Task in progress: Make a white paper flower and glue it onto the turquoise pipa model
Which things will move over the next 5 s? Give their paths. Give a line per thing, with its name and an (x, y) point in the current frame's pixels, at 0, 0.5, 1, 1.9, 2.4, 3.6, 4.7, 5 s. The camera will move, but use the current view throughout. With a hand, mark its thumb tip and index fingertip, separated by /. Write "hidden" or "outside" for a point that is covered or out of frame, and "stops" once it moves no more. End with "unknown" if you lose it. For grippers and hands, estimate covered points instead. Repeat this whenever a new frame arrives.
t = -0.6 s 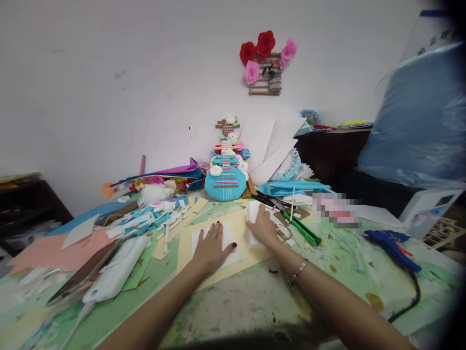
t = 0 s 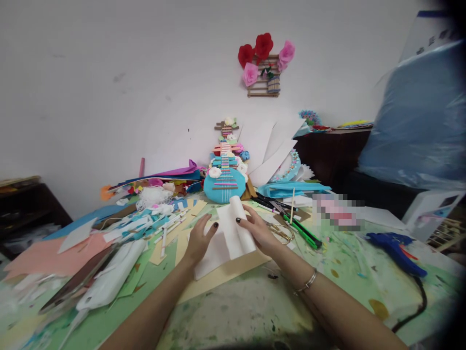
white tissue paper roll: (241, 220) (243, 226) (252, 223) (240, 221) (237, 222) (239, 222) (316, 192) (316, 192)
white tissue paper sheets: (215, 249) (217, 243) (220, 243) (215, 245) hidden (215, 244) (203, 242) (203, 242)
left hand: (218, 221)/(216, 215) (212, 226)/(208, 217) (202, 231)/(193, 221) (232, 245)/(221, 226) unknown
right hand: (239, 219)/(239, 206) (244, 215)/(234, 221) (247, 222)/(244, 210) (241, 229)/(240, 210) (240, 232)/(239, 212) (244, 231)/(240, 216) (311, 205)/(324, 194) (309, 200)/(324, 195)

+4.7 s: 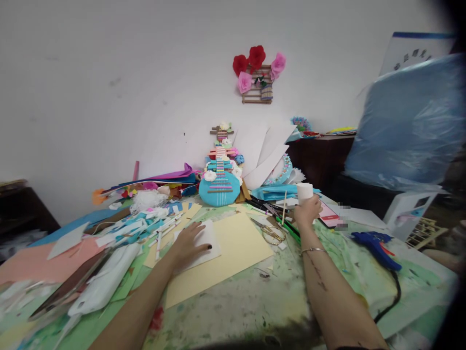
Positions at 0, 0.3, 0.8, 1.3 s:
left hand: (209, 245)/(206, 227) (210, 253)/(209, 237) (209, 262)/(210, 248) (204, 257)/(209, 257)

